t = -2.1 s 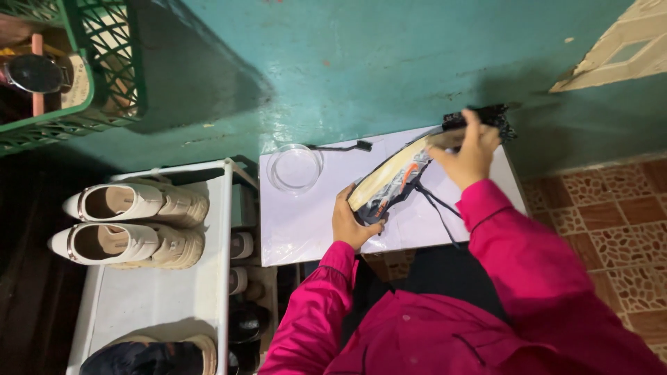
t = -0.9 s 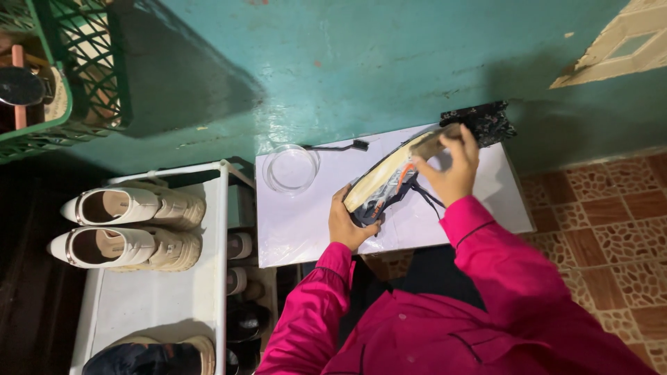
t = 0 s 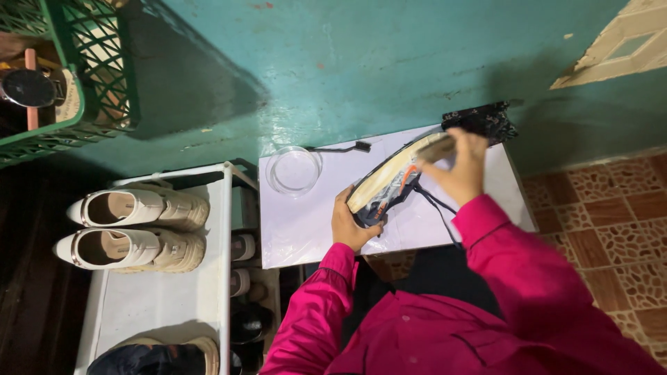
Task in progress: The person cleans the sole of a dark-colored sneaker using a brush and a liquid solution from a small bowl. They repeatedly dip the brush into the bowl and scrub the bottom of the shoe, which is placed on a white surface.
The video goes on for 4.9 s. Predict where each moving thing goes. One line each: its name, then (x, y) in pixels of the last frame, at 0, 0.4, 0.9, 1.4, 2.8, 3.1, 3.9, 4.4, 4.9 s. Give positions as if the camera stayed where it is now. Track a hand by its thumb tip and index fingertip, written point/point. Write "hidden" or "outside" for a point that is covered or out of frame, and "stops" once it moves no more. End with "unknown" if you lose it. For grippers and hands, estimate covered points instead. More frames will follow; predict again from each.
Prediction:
wooden block scrubbing brush: (438, 149) (410, 169) (426, 154) (402, 170) (427, 145) (427, 145) (423, 148) (412, 156) (390, 173)
right hand: (419, 168)/(448, 133) (395, 185)/(413, 150) (413, 167)/(437, 134) (388, 182)/(406, 146) (408, 162)/(440, 126) (409, 159)/(438, 131) (409, 165)/(431, 134) (396, 171)/(416, 140) (379, 187)/(390, 160)

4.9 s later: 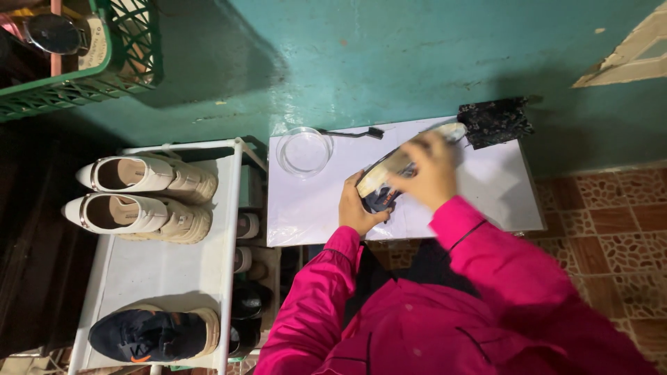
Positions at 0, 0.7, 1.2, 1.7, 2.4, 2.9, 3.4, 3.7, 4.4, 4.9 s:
wooden block scrubbing brush: (402, 160) (494, 119) (481, 130) (473, 136) (449, 144) (431, 167) (429, 175) (433, 166) (410, 176) (398, 183)
right hand: (389, 174)/(403, 147) (490, 112)/(506, 109) (473, 130)/(488, 126) (458, 140)/(476, 135) (435, 144)/(446, 143) (416, 166)/(426, 163) (429, 170)/(431, 167) (430, 170)/(434, 154) (397, 190)/(414, 162) (390, 198)/(402, 170)

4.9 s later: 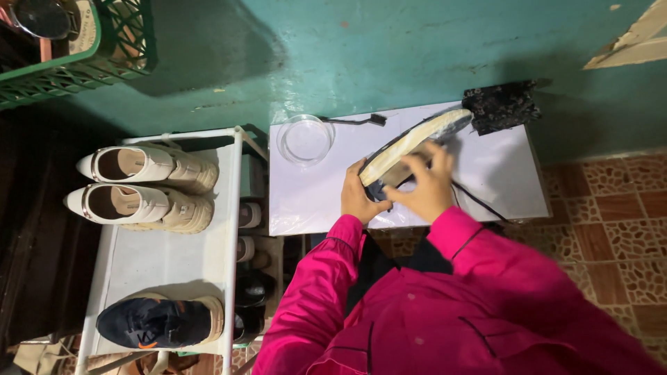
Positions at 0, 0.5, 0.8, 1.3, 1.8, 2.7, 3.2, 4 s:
wooden block scrubbing brush: (399, 173) (397, 173) (403, 168) (400, 173) (423, 155) (421, 166) (413, 169) (433, 140)
right hand: (391, 188)/(403, 160) (387, 191)/(399, 160) (392, 187)/(409, 151) (389, 195)/(403, 154) (409, 172)/(433, 131) (407, 183)/(427, 146) (405, 192)/(421, 152) (419, 163)/(448, 116)

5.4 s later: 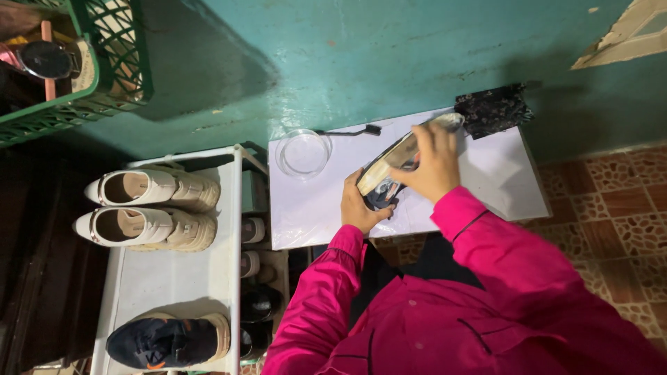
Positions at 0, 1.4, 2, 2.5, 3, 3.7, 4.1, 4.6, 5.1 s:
navy sneaker with cream sole and orange logo: (403, 164) (403, 157) (406, 159) (406, 158) (407, 156) (407, 158) (405, 161) (398, 151) (396, 160)
wooden block scrubbing brush: (404, 152) (389, 178) (427, 157) (407, 171) (386, 190) (404, 178) (418, 170) (460, 137) (427, 140)
left hand: (391, 209)/(361, 169) (391, 210)/(362, 171) (392, 209)/(362, 171) (391, 209)/(362, 172) (390, 206)/(361, 172) (392, 210)/(362, 173) (393, 209)/(361, 171) (386, 201)/(342, 171) (388, 207)/(343, 173)
right hand: (391, 168)/(414, 129) (379, 194)/(391, 162) (416, 170)/(437, 144) (398, 185)/(415, 159) (379, 207)/(389, 178) (395, 197)/(407, 170) (406, 186)/(423, 159) (443, 157)/(479, 120) (415, 161)/(442, 116)

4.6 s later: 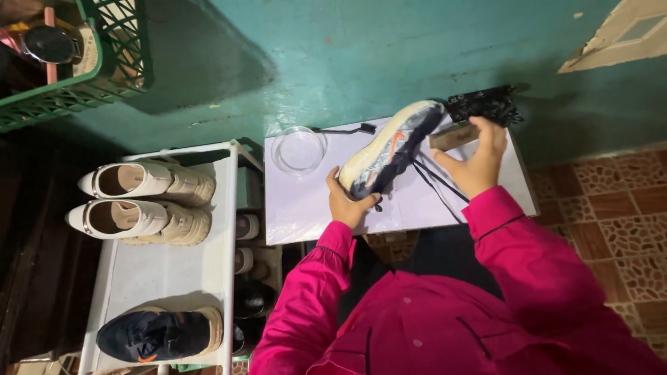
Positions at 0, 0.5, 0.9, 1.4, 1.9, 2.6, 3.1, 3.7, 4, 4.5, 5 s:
wooden block scrubbing brush: (453, 135) (421, 137) (413, 151) (400, 174) (446, 130) (467, 120) (476, 122) (466, 124) (456, 130) (456, 133) (474, 126)
right hand: (437, 155)/(472, 119) (410, 158)/(436, 114) (401, 173)/(421, 126) (395, 198)/(400, 150) (426, 148)/(472, 106) (452, 122)/(495, 98) (458, 122)/(501, 102) (440, 142)/(485, 105) (436, 149)/(478, 115) (437, 157)/(473, 123) (450, 143)/(500, 109)

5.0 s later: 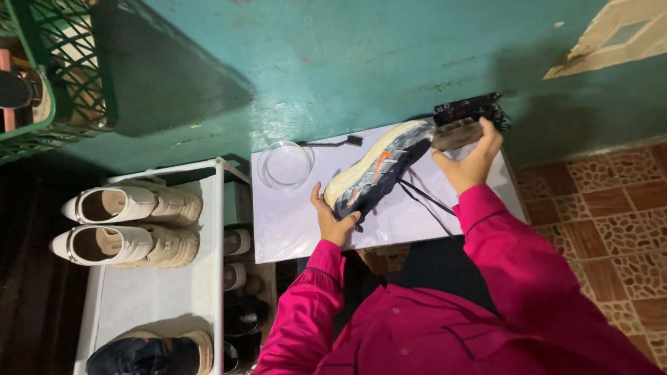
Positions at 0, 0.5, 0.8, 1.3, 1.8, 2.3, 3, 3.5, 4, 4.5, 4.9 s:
wooden block scrubbing brush: (456, 135) (432, 141) (430, 141) (429, 144) (448, 136) (428, 153) (433, 137) (421, 146) (445, 137) (431, 146) (444, 135)
right hand: (434, 152)/(482, 118) (419, 165)/(453, 125) (417, 165)/(450, 123) (416, 165)/(447, 126) (428, 154)/(469, 119) (419, 175)/(442, 137) (417, 161)/(453, 121) (410, 170)/(435, 130) (429, 155)/(465, 123) (418, 168)/(448, 129) (425, 153)/(465, 116)

